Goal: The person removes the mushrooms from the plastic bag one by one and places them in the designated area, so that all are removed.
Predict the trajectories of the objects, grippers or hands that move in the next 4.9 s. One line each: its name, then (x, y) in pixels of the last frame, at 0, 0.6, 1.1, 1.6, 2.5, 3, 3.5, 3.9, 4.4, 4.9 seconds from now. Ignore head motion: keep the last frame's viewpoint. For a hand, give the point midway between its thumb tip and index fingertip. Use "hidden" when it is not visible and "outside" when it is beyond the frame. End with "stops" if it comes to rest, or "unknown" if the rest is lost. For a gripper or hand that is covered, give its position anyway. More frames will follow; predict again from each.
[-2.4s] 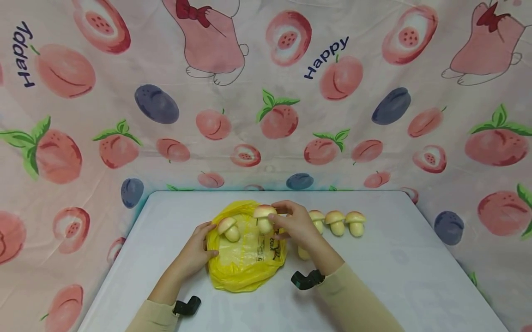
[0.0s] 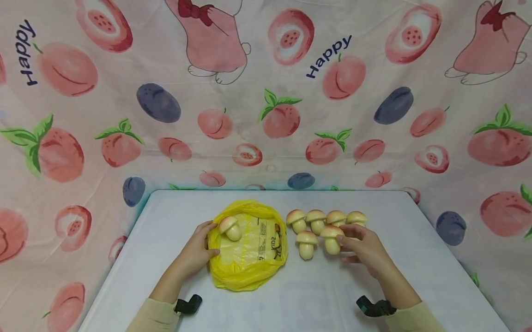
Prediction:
toy mushroom with reddish cap: (332, 238) (330, 242) (328, 242) (327, 242) (335, 244) (334, 244) (329, 242) (325, 242) stops
right hand: (337, 231) (336, 235) (334, 235) (333, 235) (347, 231) (340, 235) (334, 233) (331, 234) (327, 234) (332, 233)

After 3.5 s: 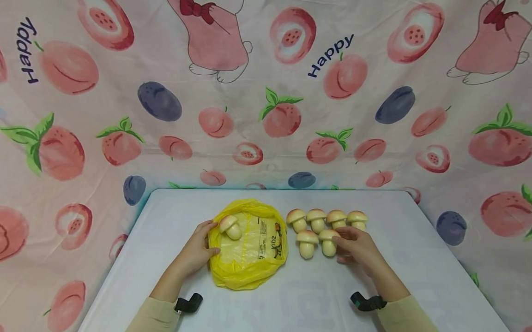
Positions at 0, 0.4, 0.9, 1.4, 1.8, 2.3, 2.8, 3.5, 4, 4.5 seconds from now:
right hand: (335, 233) (331, 233) (327, 233) (333, 232) (338, 226) (334, 215) (313, 213) (279, 212) (270, 212) (255, 211)

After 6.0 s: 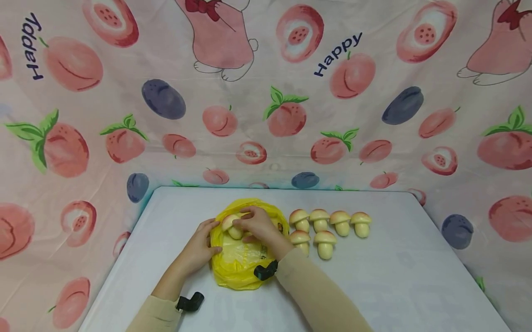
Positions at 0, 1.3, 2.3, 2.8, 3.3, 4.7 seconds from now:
toy mushroom with reddish cap: (233, 226) (236, 226) (260, 227) (273, 227) (287, 224) (342, 230)
right hand: (237, 215) (239, 218) (265, 219) (277, 219) (291, 215) (348, 223)

